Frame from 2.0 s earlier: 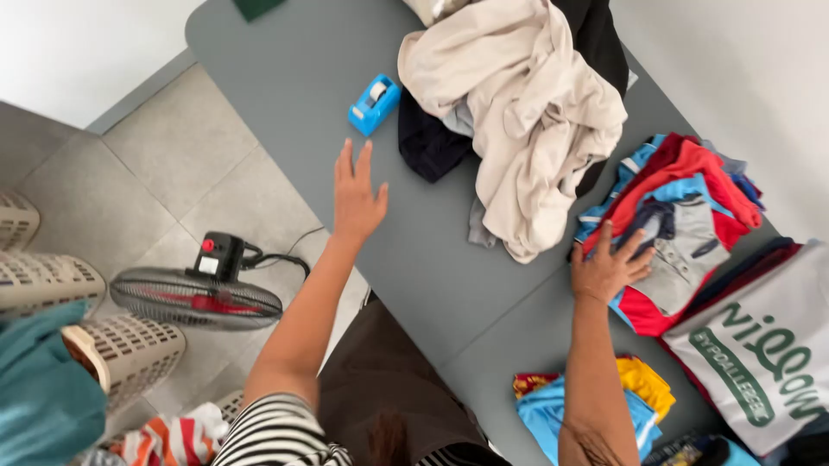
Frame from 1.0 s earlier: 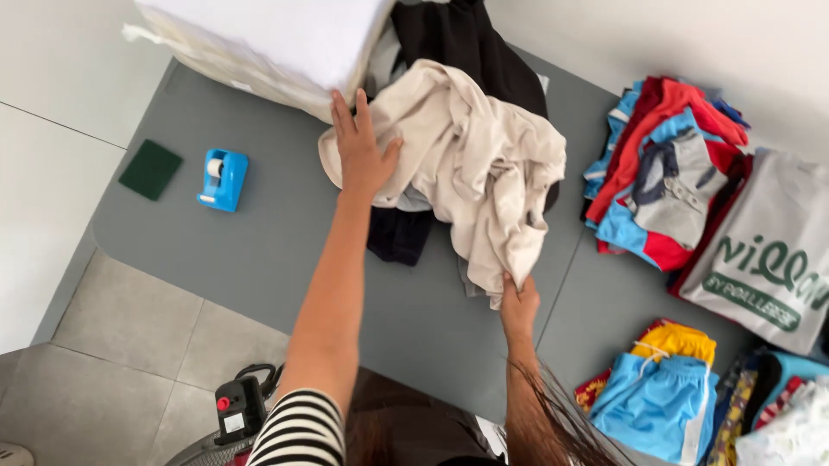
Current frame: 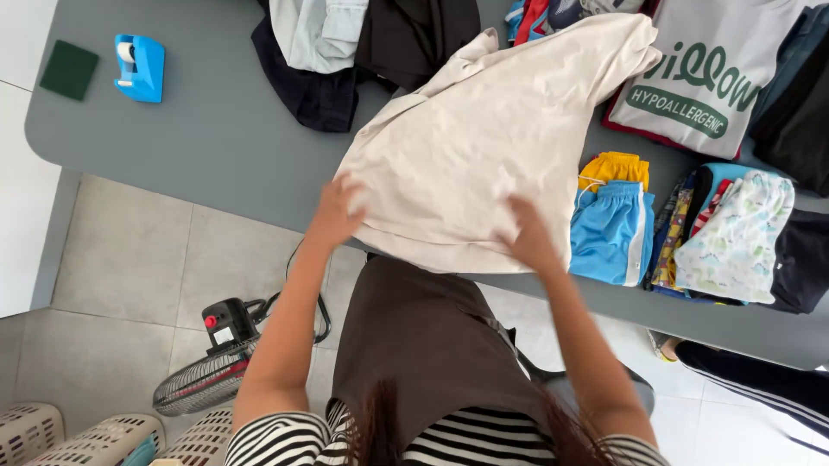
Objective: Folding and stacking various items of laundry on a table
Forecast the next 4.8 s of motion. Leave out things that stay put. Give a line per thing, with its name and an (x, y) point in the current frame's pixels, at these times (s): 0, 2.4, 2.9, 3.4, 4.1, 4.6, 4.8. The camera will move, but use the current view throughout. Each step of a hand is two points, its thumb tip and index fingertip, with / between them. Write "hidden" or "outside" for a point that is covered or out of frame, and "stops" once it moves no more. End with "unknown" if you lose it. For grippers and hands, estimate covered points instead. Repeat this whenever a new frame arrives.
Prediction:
cream T-shirt: (477, 162) (254, 203) (372, 145) (385, 139) (380, 104) (377, 127) (378, 137)
black garment: (417, 36) (417, 36) (417, 36) outside outside stops
right hand: (511, 232)/(515, 199) (661, 364)/(612, 308) (498, 312)/(496, 303) (478, 188)/(494, 167) (465, 167)/(485, 147) (483, 151)/(509, 134) (490, 157)/(515, 135)

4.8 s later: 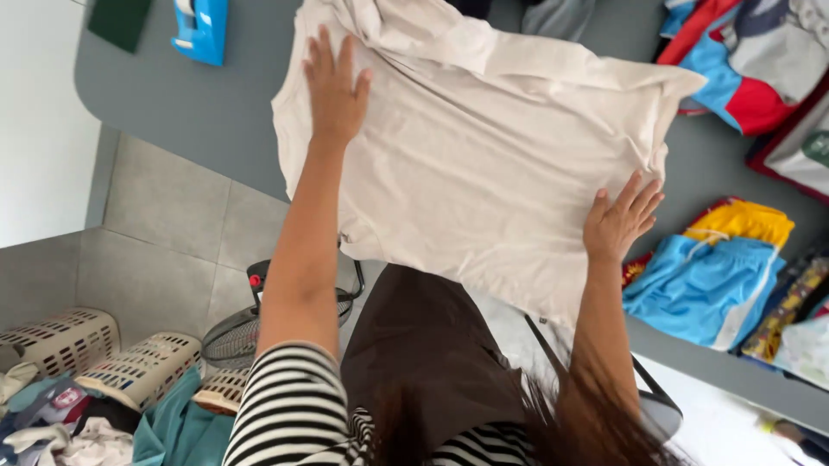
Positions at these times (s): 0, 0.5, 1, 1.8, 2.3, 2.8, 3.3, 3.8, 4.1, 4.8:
cream T-shirt: (473, 155) (462, 168) (473, 177) (463, 171) (465, 147) (468, 136) (467, 146) (476, 149) (466, 151) (467, 159)
left hand: (368, 69)/(349, 35) (285, 214)/(276, 212) (354, 222)/(348, 222) (319, 174)/(295, 152) (340, 100)/(309, 69) (340, 94)/(314, 61) (275, 185)/(271, 176) (314, 237)/(309, 241) (319, 248)/(313, 232) (330, 242)/(319, 241)
right hand: (599, 190)/(639, 170) (552, 255)/(583, 231) (556, 256)/(589, 232) (569, 242)/(592, 223) (612, 175)/(646, 153) (621, 176)/(661, 151) (555, 244)/(578, 220) (362, 239)/(351, 230) (373, 250)/(367, 250) (581, 306)/(569, 298)

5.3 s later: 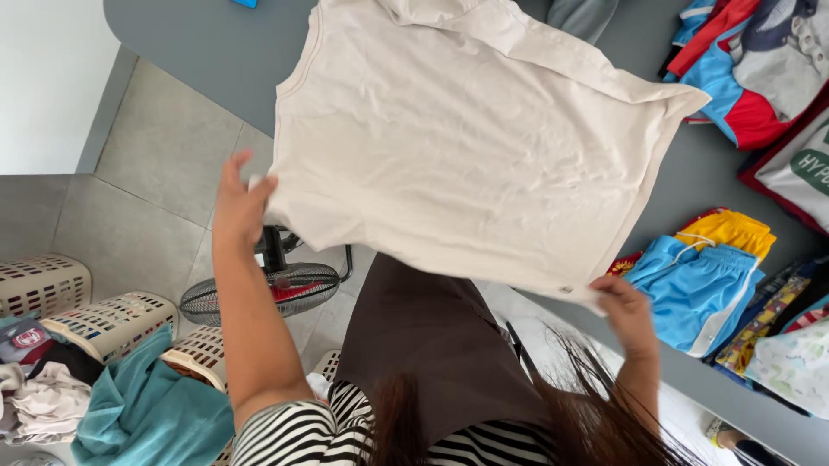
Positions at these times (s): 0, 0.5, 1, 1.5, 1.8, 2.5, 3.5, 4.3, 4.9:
cream T-shirt: (466, 149) (484, 120) (488, 115) (475, 127) (468, 128) (469, 129) (464, 136) (484, 120) (488, 122)
left hand: (279, 178)/(251, 153) (309, 80)/(299, 78) (294, 67)/(291, 82) (287, 104)/(274, 118) (387, 139)/(373, 116) (353, 121)/(332, 84) outside (426, 17)/outside (490, 18)/(484, 22)
right hand: (599, 300)/(591, 287) (615, 236)/(647, 220) (626, 240)/(654, 228) (600, 269)/(617, 252) (548, 243)/(566, 225) (531, 246)/(564, 223) (639, 160)/(667, 112) (594, 142)/(630, 130) (594, 146)/(634, 133)

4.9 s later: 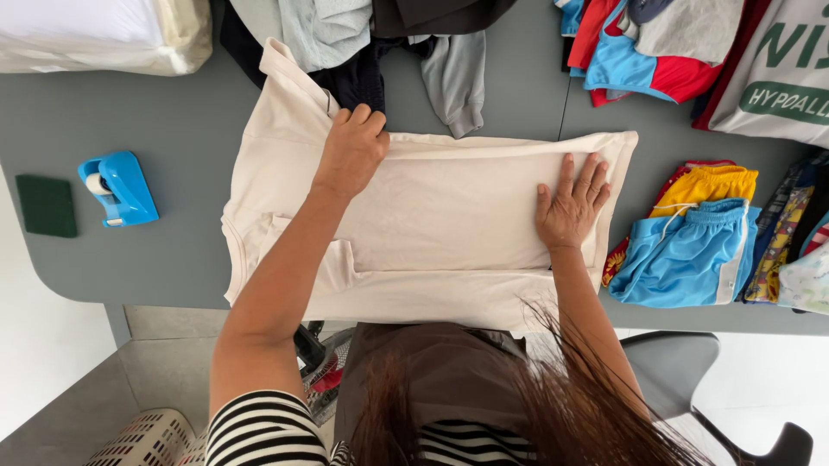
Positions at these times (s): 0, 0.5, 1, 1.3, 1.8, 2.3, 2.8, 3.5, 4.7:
cream T-shirt: (427, 223) (427, 217) (421, 219) (424, 222) (418, 265) (417, 271) (411, 263) stops
left hand: (377, 135)/(374, 147) (383, 114)/(381, 119) (267, 122)/(253, 93) (271, 112)/(254, 114) (251, 275)/(250, 252) (256, 286)/(233, 270) (255, 186)/(254, 213) (221, 180)/(210, 185) (303, 297)/(307, 291)
right hand: (538, 185)/(571, 153) (538, 184)/(569, 152) (595, 168)/(604, 124) (616, 157)/(607, 139) (607, 265)/(588, 256) (616, 274)/(600, 261) (561, 232)/(570, 218) (551, 223)/(575, 200) (385, 289)/(381, 284)

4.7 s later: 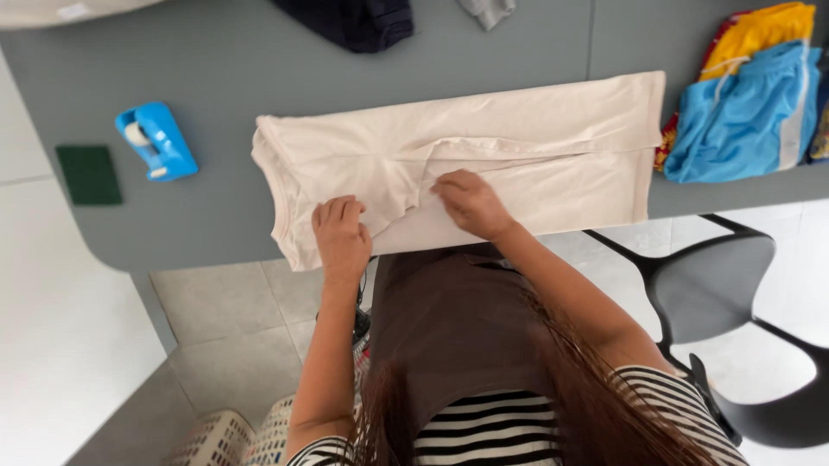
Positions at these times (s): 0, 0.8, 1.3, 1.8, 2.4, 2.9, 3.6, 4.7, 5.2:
cream T-shirt: (460, 166) (470, 170) (470, 168) (478, 168) (443, 174) (446, 172) (350, 182) (345, 184) (335, 186)
left hand: (355, 224)/(360, 213) (412, 191)/(420, 188) (410, 194)/(425, 179) (398, 150)/(375, 121) (404, 154)/(378, 114) (449, 183)/(441, 146) (298, 191)/(281, 173) (320, 192)/(287, 164) (432, 143)/(431, 125)
right hand: (439, 197)/(434, 192) (660, 144)/(666, 141) (661, 135)/(668, 138) (637, 127)/(668, 103) (611, 146)/(655, 138) (626, 142)/(636, 138) (405, 195)/(398, 173) (418, 211)/(416, 177) (421, 224)/(443, 198)

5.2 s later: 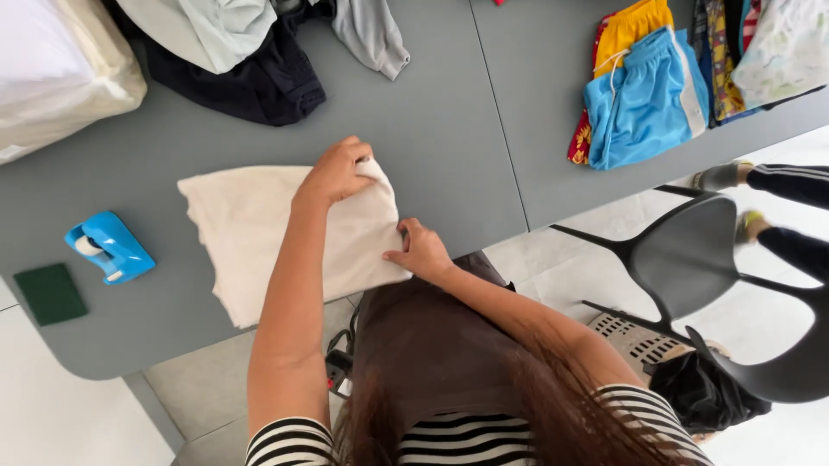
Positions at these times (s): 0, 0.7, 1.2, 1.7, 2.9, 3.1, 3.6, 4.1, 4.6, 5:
cream T-shirt: (291, 239) (521, 104) (461, 151) (463, 144) (442, 149) (443, 158) (453, 162) (458, 160) (452, 153) (455, 148)
left hand: (374, 179)/(369, 164) (404, 148)/(403, 163) (403, 220)/(409, 215) (389, 67)/(389, 74) (350, 82)/(355, 76) (349, 81)/(352, 85) (467, 53)/(480, 27) (492, 74)/(475, 67) (488, 46)/(472, 45) (490, 18)/(482, 17)
right hand: (385, 256)/(401, 227) (589, 182)/(565, 182) (542, 228)/(523, 212) (396, 221)/(412, 222) (394, 253)/(399, 243) (394, 251)/(399, 245) (511, 166)/(522, 144) (493, 98)/(506, 84) (491, 118)/(492, 105) (516, 179)/(520, 157)

